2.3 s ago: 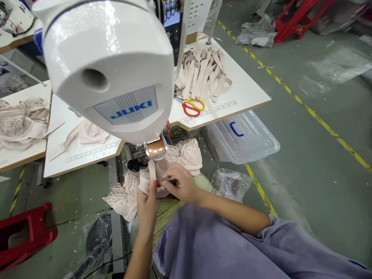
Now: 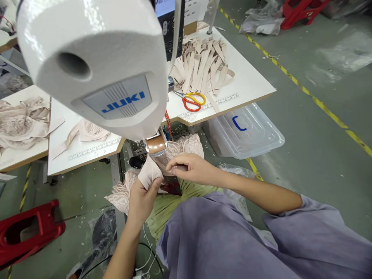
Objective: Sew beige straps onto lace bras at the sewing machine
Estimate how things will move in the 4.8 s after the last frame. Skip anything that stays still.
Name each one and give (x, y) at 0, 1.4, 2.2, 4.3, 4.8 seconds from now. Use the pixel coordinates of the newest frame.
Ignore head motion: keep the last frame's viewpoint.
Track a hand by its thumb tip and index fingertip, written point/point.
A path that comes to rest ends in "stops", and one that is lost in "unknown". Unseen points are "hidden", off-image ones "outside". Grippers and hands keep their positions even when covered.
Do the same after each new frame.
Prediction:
beige lace bra: (159, 167) (166, 163) (159, 153) (163, 149) (166, 147)
left hand: (161, 178)/(160, 174) (170, 167)/(169, 169) (159, 170)/(153, 150) (161, 156)/(155, 141) (160, 155)/(154, 138)
right hand: (174, 171)/(169, 170) (174, 168)/(171, 169) (164, 141)/(168, 143) (152, 124)/(147, 115) (153, 123)/(145, 115)

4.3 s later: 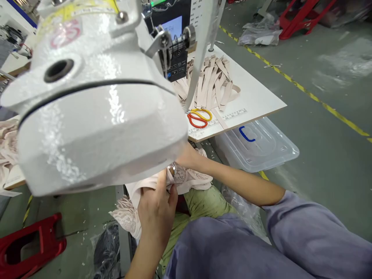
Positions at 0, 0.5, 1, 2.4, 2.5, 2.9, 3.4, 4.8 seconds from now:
beige lace bra: (171, 177) (175, 175) (177, 173) (182, 193) (180, 189) (175, 196) (172, 193) (172, 194)
red and yellow scissors: (196, 117) (196, 117) (196, 117) (196, 117) (196, 117) (196, 117) (196, 117) (197, 202)
left hand: (170, 185)/(163, 168) (169, 182)/(162, 165) (172, 183)/(164, 164) (188, 218)/(188, 220) (179, 204)/(179, 222) (169, 203)/(173, 212) (167, 202)/(174, 206) (164, 197)/(167, 202)

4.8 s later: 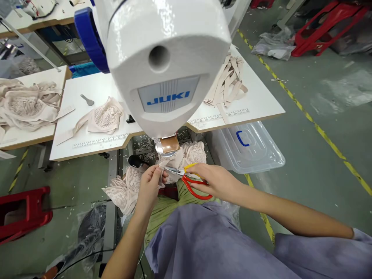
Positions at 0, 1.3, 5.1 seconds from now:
beige lace bra: (171, 166) (171, 166) (174, 152)
left hand: (163, 167)/(165, 173) (162, 169)/(163, 176) (173, 161)/(167, 140)
right hand: (192, 183)/(187, 174) (193, 191)/(186, 176) unknown

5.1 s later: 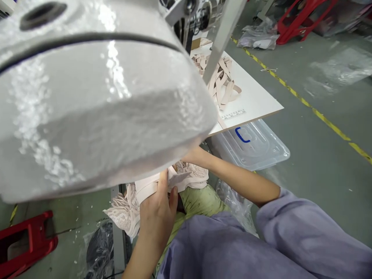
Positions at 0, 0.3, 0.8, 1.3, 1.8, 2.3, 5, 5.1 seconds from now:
beige lace bra: (171, 177) (173, 176) (181, 175) (180, 174) (185, 172) (184, 178) (186, 167) (192, 173)
left hand: (172, 188)/(162, 165) (173, 188)/(163, 165) (172, 190)/(160, 167) (174, 189)/(160, 167) (177, 187)/(164, 164) (189, 194)/(161, 173) (154, 184)/(155, 174) (169, 186)/(167, 173)

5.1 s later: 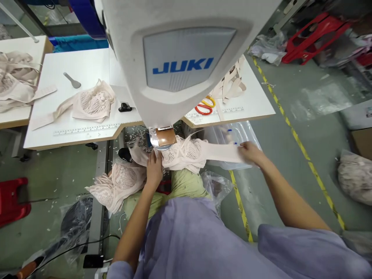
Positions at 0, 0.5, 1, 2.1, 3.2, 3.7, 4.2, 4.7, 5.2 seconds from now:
beige lace bra: (184, 154) (170, 160) (176, 154) hidden hidden hidden hidden hidden hidden
beige lace bra: (119, 184) (115, 182) (124, 195) (246, 156) (203, 125) (206, 121) (207, 119) (212, 116) (215, 123)
left hand: (159, 163)/(160, 151) (119, 182)/(117, 178) (133, 199)/(131, 215) (200, 160)/(194, 171) (159, 144)/(159, 133) (166, 140)/(171, 137) (165, 135)/(167, 133) (166, 133)/(168, 131) (163, 139)/(165, 136)
right hand: (236, 140)/(239, 144) (175, 155)/(177, 147) (162, 192)/(162, 178) (220, 79)/(225, 78) (172, 112)/(177, 116) (169, 112)/(164, 110) (167, 111)/(164, 108) (167, 112)/(168, 110) (166, 112)/(169, 111)

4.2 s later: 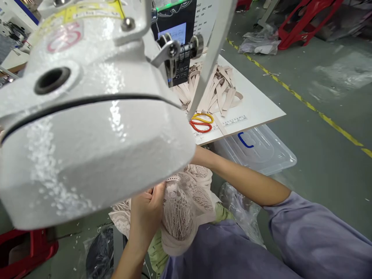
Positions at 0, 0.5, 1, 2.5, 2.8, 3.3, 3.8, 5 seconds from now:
beige lace bra: (183, 205) (185, 204) (187, 200) (190, 191) (189, 190) (190, 188) (185, 186) (190, 195)
left hand: (162, 179)/(165, 173) (164, 178)/(167, 172) (161, 183)/(164, 176) (185, 192)/(172, 175) (181, 190)/(172, 173) (180, 187)/(174, 170) (149, 183)/(144, 173) (157, 182)/(156, 195)
right hand: (161, 153)/(158, 151) (161, 153)/(162, 151) (160, 153)/(163, 151) (164, 152)/(163, 152) (164, 150)/(165, 150) (164, 148)/(164, 147) (163, 147)/(161, 146) (166, 147)/(166, 147)

